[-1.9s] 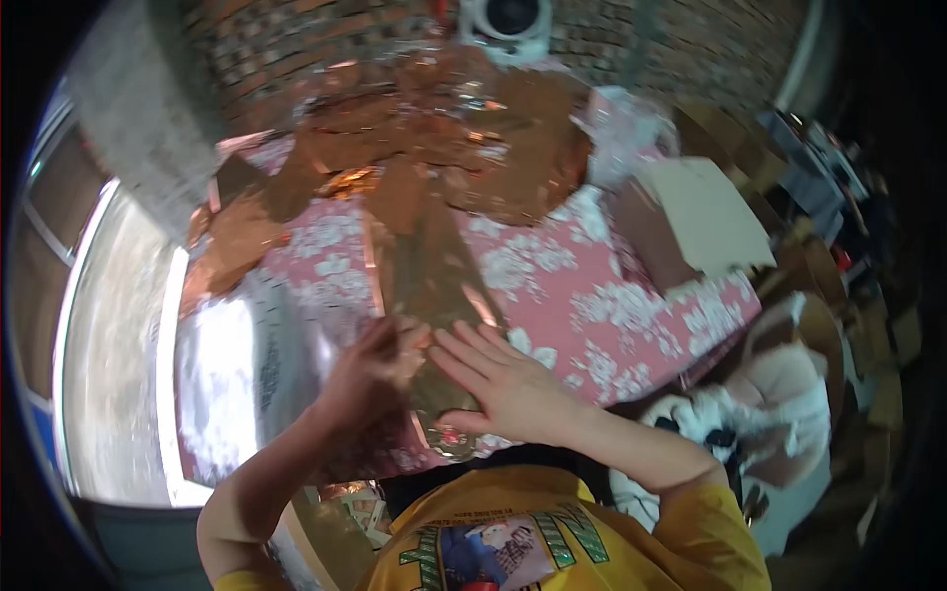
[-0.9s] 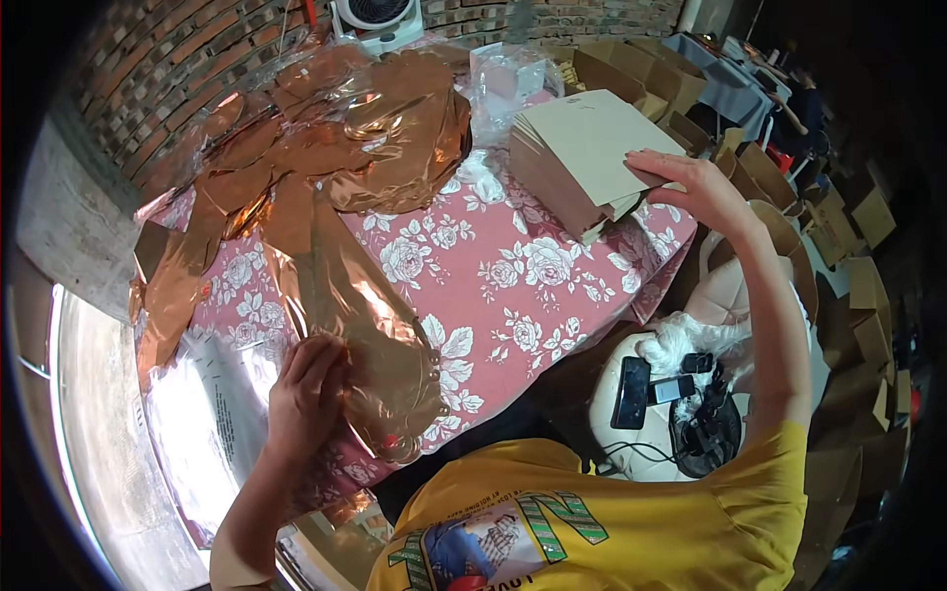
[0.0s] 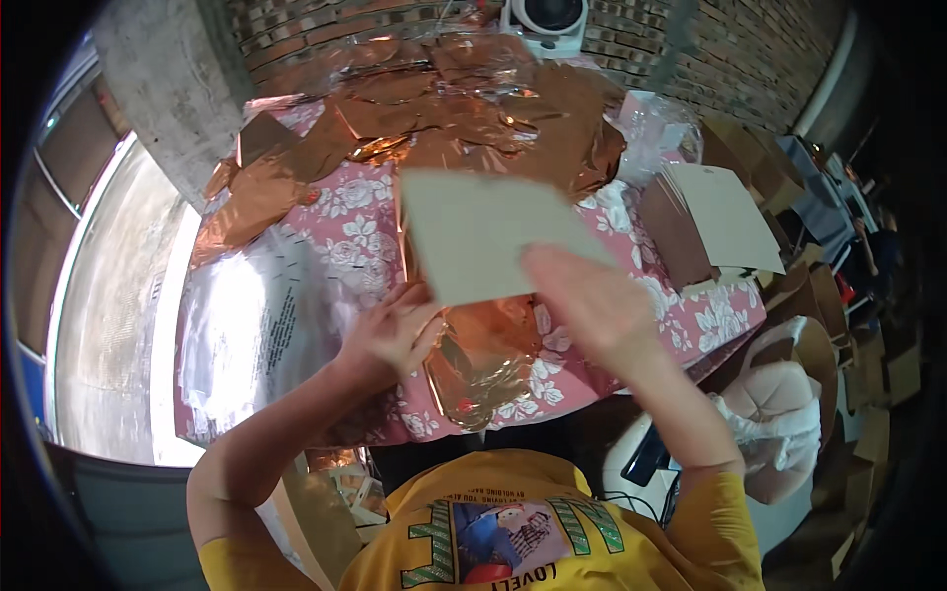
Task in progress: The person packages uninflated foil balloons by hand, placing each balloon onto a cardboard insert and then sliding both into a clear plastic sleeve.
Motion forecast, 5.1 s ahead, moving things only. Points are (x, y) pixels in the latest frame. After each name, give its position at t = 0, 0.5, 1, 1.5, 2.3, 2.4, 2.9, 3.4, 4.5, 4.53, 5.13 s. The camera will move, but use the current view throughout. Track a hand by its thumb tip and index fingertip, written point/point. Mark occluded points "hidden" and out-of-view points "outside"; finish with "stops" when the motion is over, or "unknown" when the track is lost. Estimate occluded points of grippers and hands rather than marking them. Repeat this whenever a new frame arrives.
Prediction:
beige cardboard insert: (496, 236) (441, 241) (433, 242) (431, 231) (442, 236) stops
left hand: (435, 327)/(441, 307) (441, 332)/(447, 306) (443, 336)/(451, 301) (439, 341)/(452, 296) (433, 335)/(449, 298) (433, 335)/(448, 299) (424, 325)/(440, 296) (397, 354)/(412, 321) (413, 326)/(414, 292) (415, 325)/(414, 292) (438, 363)/(444, 289)
right hand: (568, 293)/(547, 255) (461, 295)/(451, 270) (457, 266)/(439, 251) (459, 248)/(439, 236) unknown

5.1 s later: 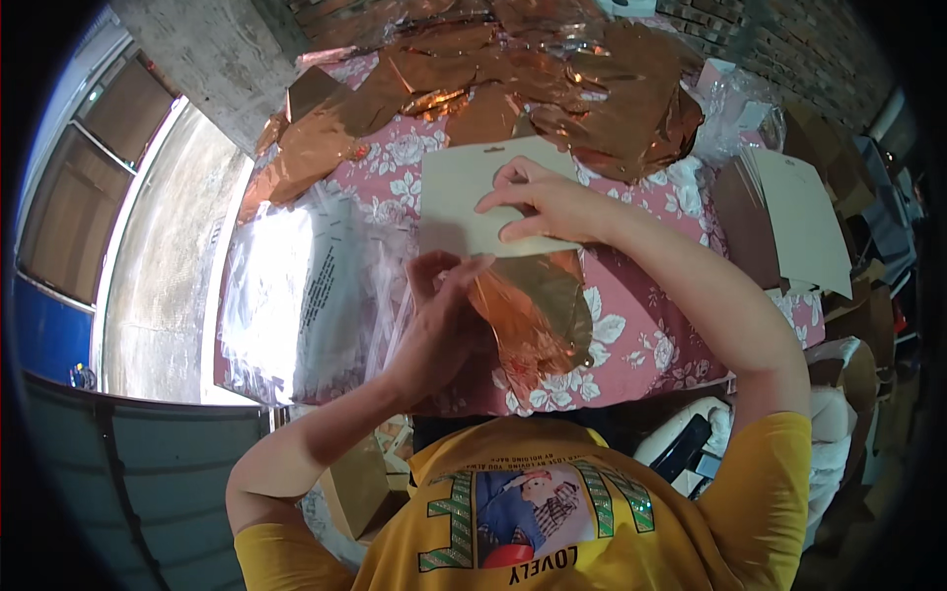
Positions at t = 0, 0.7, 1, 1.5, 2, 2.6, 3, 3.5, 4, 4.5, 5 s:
copper foil balloon: (530, 293) (531, 294) (528, 292) (509, 198) (514, 284) (524, 299) (524, 298) (522, 290) (511, 205) (511, 206) (495, 206)
left hand: (475, 334)/(486, 259) (467, 306)/(500, 279) (462, 288)/(490, 266) (467, 212)/(452, 242) (472, 278)/(480, 250) (464, 318)/(486, 282) (463, 317)/(486, 274) (460, 283)/(477, 259) (474, 241)/(452, 232) (463, 229)/(445, 203) (463, 222)/(452, 209)
right hand: (507, 243)/(482, 215) (503, 243)/(480, 214) (504, 241)/(480, 214) (523, 209)/(503, 188) (515, 223)/(488, 203) (516, 223)/(492, 209) (517, 224)/(492, 212) (516, 223)/(492, 212) (536, 202)/(521, 178) (537, 166)/(511, 146) (532, 267)/(511, 203)

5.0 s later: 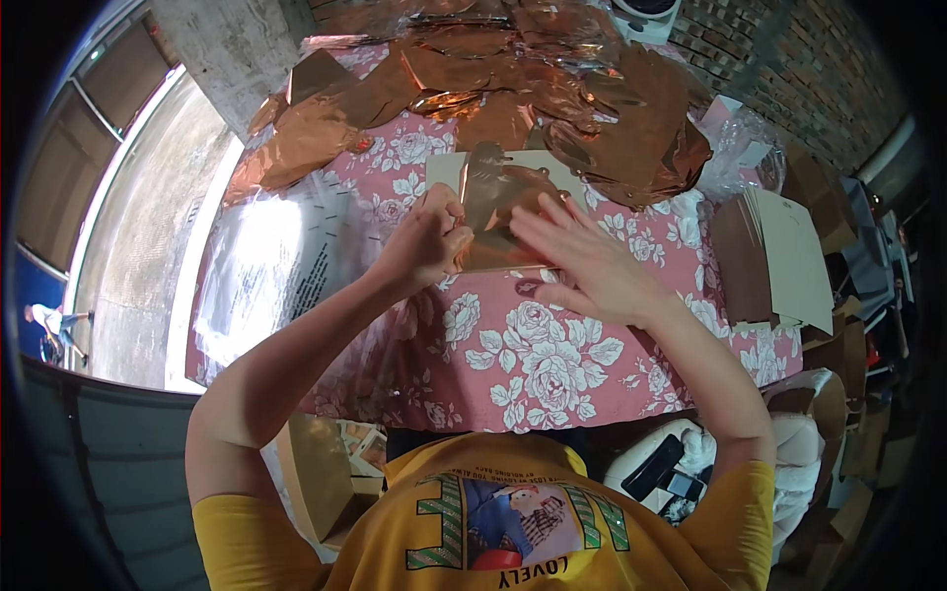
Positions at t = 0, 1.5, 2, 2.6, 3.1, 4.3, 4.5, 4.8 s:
copper foil balloon: (503, 219) (514, 216) (514, 216) (514, 216) (518, 213) (496, 142) stops
beige cardboard insert: (445, 173) (445, 173) (445, 173) (511, 198) (532, 148) (515, 237) (513, 239) (503, 240)
left hand: (465, 232)/(455, 216) (520, 313)/(498, 243) (459, 245)/(447, 199) (502, 285)/(502, 234) (504, 284)/(503, 234) (488, 286)/(486, 238) (453, 291)/(462, 249) (437, 189)/(457, 164)
right hand: (537, 285)/(521, 218) (581, 234)/(588, 197) (573, 235)/(584, 205) (584, 214)/(592, 189) (603, 161)/(602, 164) (520, 248)/(510, 213) stops

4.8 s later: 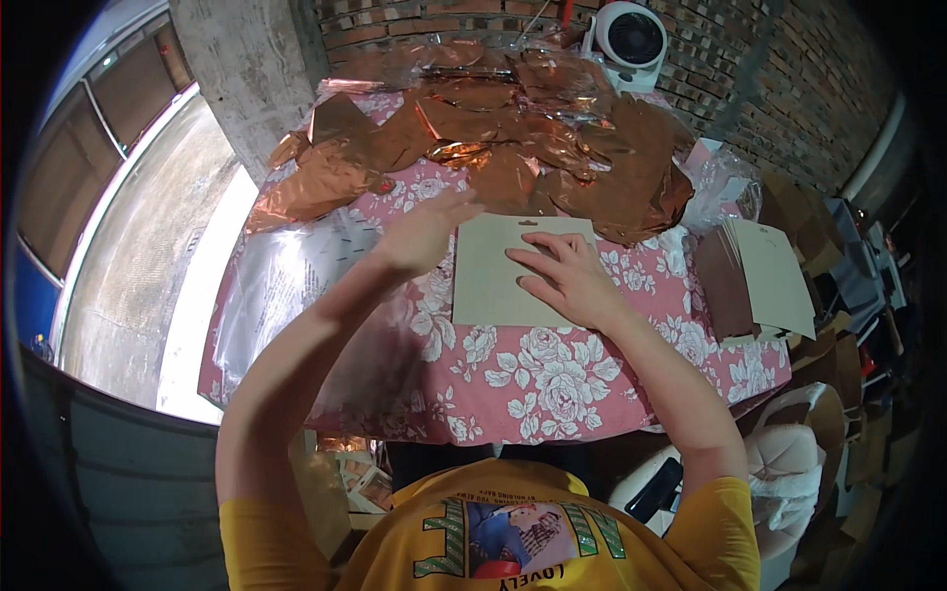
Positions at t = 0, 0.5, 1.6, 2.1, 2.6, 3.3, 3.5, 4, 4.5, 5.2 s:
copper foil balloon: (507, 185) (507, 185) (507, 185) (507, 185) (507, 191) (510, 187) (513, 177) (513, 170) (515, 171) (527, 251)
left hand: (453, 229)/(471, 208) (465, 225)/(490, 210) (465, 223)/(489, 211) (463, 202)/(482, 192) (480, 190)/(469, 203) (490, 205)/(485, 203) (498, 198)/(494, 197) (494, 205)/(493, 197) (495, 198)/(493, 200) (475, 246)/(511, 229)

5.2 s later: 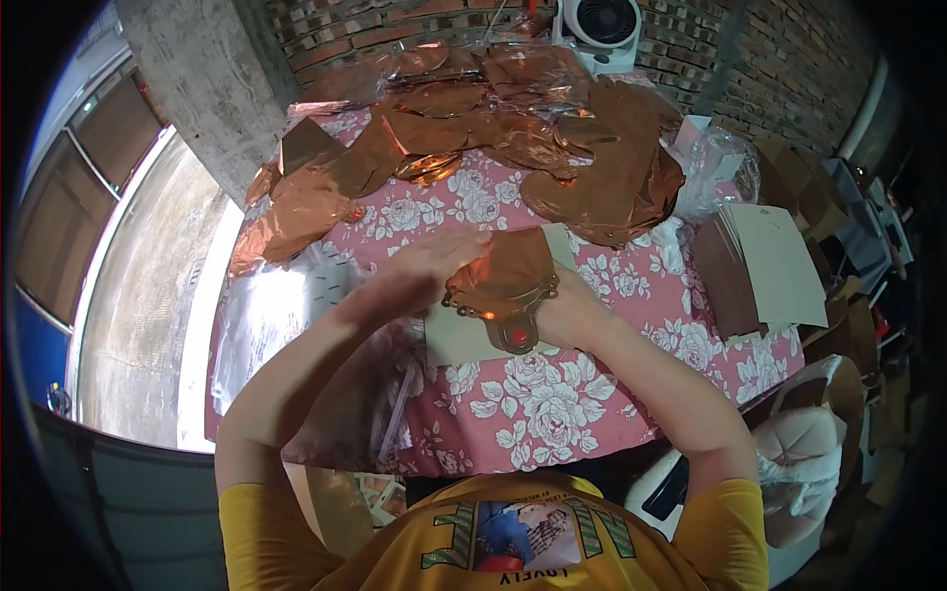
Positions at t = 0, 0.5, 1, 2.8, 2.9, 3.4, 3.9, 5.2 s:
copper foil balloon: (503, 273) (498, 280) (510, 292) (507, 288) (509, 291) (504, 286) (492, 277) (481, 194)
left hand: (453, 267)/(489, 245) (481, 233)/(495, 214) (524, 266)/(534, 238) (483, 284)/(474, 238) (487, 281)/(476, 238) (473, 272)/(467, 233) (446, 265)/(477, 229) (456, 230)/(456, 229)
right hand: (500, 307)/(483, 278) (491, 314)/(486, 280) (498, 312)/(493, 276) (519, 285)/(538, 233) (520, 288)/(540, 236) (525, 278)/(537, 234) (562, 259)/(551, 226) (526, 276)/(526, 246)

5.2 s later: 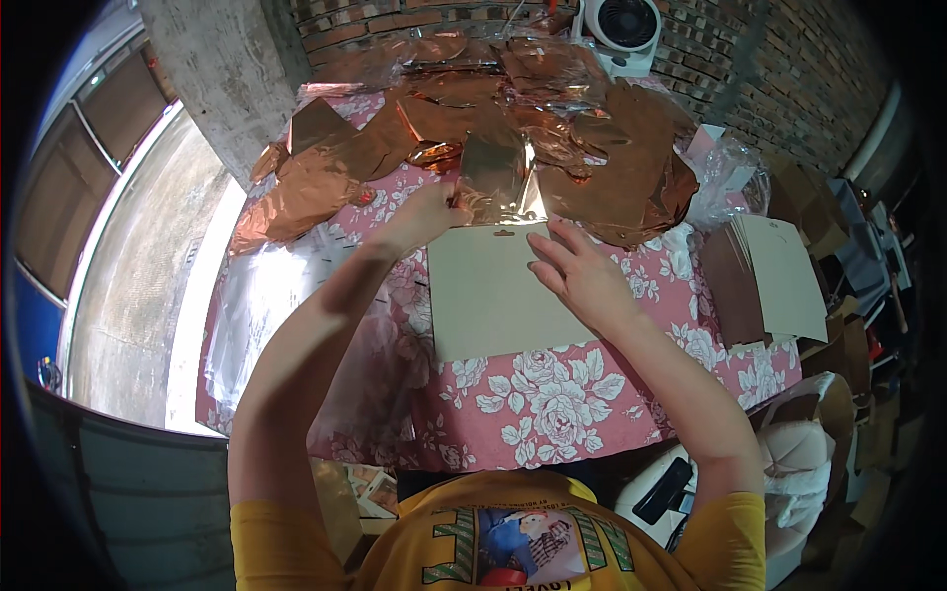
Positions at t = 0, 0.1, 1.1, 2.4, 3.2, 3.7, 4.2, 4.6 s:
copper foil balloon: (499, 185) (509, 173) (516, 270) (535, 284) (513, 288) (517, 283) (529, 269) (523, 269)
beige cardboard insert: (506, 291) (506, 291) (506, 291) (506, 291) (506, 291) (506, 291) (496, 316) (513, 311)
left hand: (470, 219)/(470, 218) (472, 221)/(468, 220) (491, 244)/(501, 221) (523, 270)/(518, 237) (496, 264)/(505, 241) (504, 264)/(513, 226) stops
right hand: (539, 270)/(540, 240) (540, 269)/(542, 239) (550, 275)/(546, 238) (549, 249)/(549, 243) (517, 269)/(534, 227) (517, 269)/(535, 219) (582, 306)/(599, 265) (594, 312)/(603, 267)

